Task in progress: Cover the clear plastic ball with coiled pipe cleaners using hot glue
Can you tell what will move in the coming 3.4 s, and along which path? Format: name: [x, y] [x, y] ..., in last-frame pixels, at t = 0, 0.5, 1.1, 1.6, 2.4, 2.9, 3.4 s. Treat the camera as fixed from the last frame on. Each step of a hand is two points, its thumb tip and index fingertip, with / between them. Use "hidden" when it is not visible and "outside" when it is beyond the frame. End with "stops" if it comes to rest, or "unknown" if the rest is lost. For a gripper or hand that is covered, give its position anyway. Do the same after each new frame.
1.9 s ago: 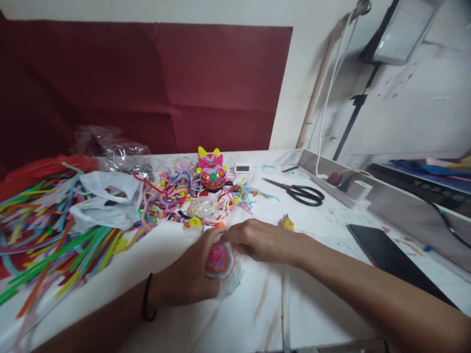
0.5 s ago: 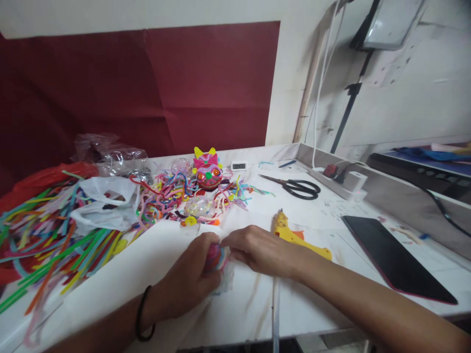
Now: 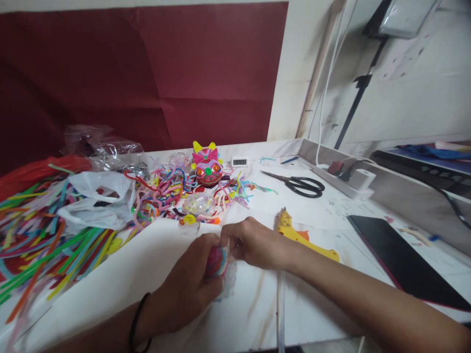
clear plastic ball with coiled pipe cleaners: [220, 267] [211, 269] [211, 270] [218, 266] stops
left hand: [216, 278]/[224, 247] [215, 287]/[210, 247] [200, 299]/[216, 263] [216, 277]/[227, 252] [216, 281]/[226, 262] [213, 282]/[227, 251] [215, 279]/[224, 249]
right hand: [236, 253]/[222, 253] [227, 263]/[228, 252] [228, 276]/[237, 269] [240, 273]/[240, 276] [238, 267]/[234, 268] [239, 271]/[237, 267] [315, 263]/[286, 240]

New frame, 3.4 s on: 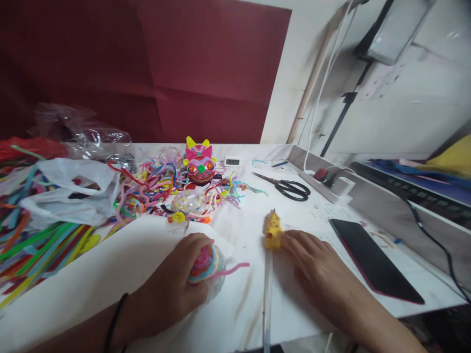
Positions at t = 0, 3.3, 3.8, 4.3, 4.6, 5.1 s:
yellow hot glue gun: [274, 235] hidden hidden [279, 273] [277, 245] [277, 237]
pink pipe cleaner: [234, 269] [238, 263] [240, 261] [233, 266] [232, 270] [231, 272]
left hand: [203, 281]/[215, 249] [211, 271]/[211, 239] [207, 274]/[211, 239] [206, 275]/[210, 239] [201, 279]/[208, 239] [198, 281]/[210, 241]

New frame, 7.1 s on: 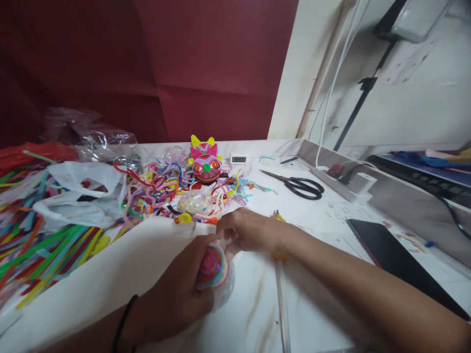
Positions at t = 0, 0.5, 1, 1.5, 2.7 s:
clear plastic ball with coiled pipe cleaners: [215, 271] [212, 279] [209, 281] [212, 282] [214, 279]
left hand: [207, 290]/[223, 246] [214, 295]/[218, 225] [211, 305]/[211, 232] [210, 315]/[222, 266] [220, 292]/[219, 263]
right hand: [230, 259]/[224, 247] [228, 282]/[219, 237] [228, 285]/[211, 252] [228, 297]/[218, 260] [229, 288]/[224, 265]

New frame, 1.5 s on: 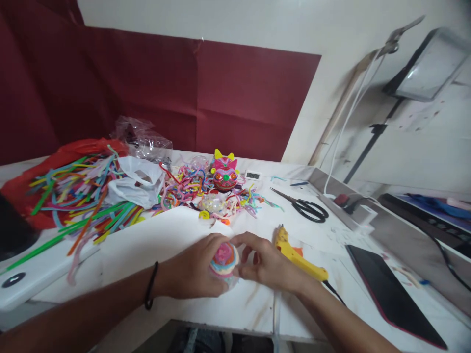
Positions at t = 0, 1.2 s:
left hand: [222, 282]/[234, 250] [229, 271]/[231, 250]

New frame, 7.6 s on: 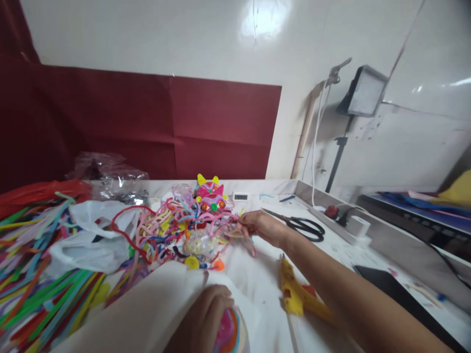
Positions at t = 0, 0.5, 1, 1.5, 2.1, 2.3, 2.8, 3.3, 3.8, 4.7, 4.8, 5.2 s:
clear plastic ball with coiled pipe cleaners: hidden [230, 330] [228, 328] [225, 322] [226, 319] [227, 322] [226, 323] [221, 318] [221, 332] stops
bent light pink pipe cleaner: [228, 222] [237, 232] [236, 238] [235, 256] [230, 276] [231, 280] [229, 251] [226, 232] [231, 240] [242, 241] stops
right hand: [233, 216]/[234, 226] [243, 234]/[246, 241] [245, 246]/[251, 254] [251, 276]/[251, 276] [236, 308]/[240, 300] [237, 312]/[240, 301] [239, 263]/[246, 266] [238, 233]/[243, 238] [238, 248]/[244, 253] outside outside outside

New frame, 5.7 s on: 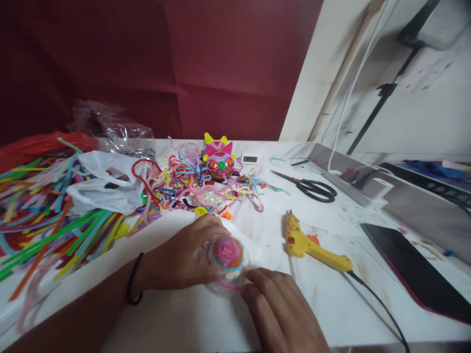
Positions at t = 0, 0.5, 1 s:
pink pipe cleaner: [230, 285] [234, 280] [240, 277]
left hand: [227, 272]/[234, 246] [229, 289]/[235, 243] [234, 280]/[235, 241]
right hand: [255, 297]/[244, 294] [261, 293]/[238, 276] [254, 280]/[240, 278]

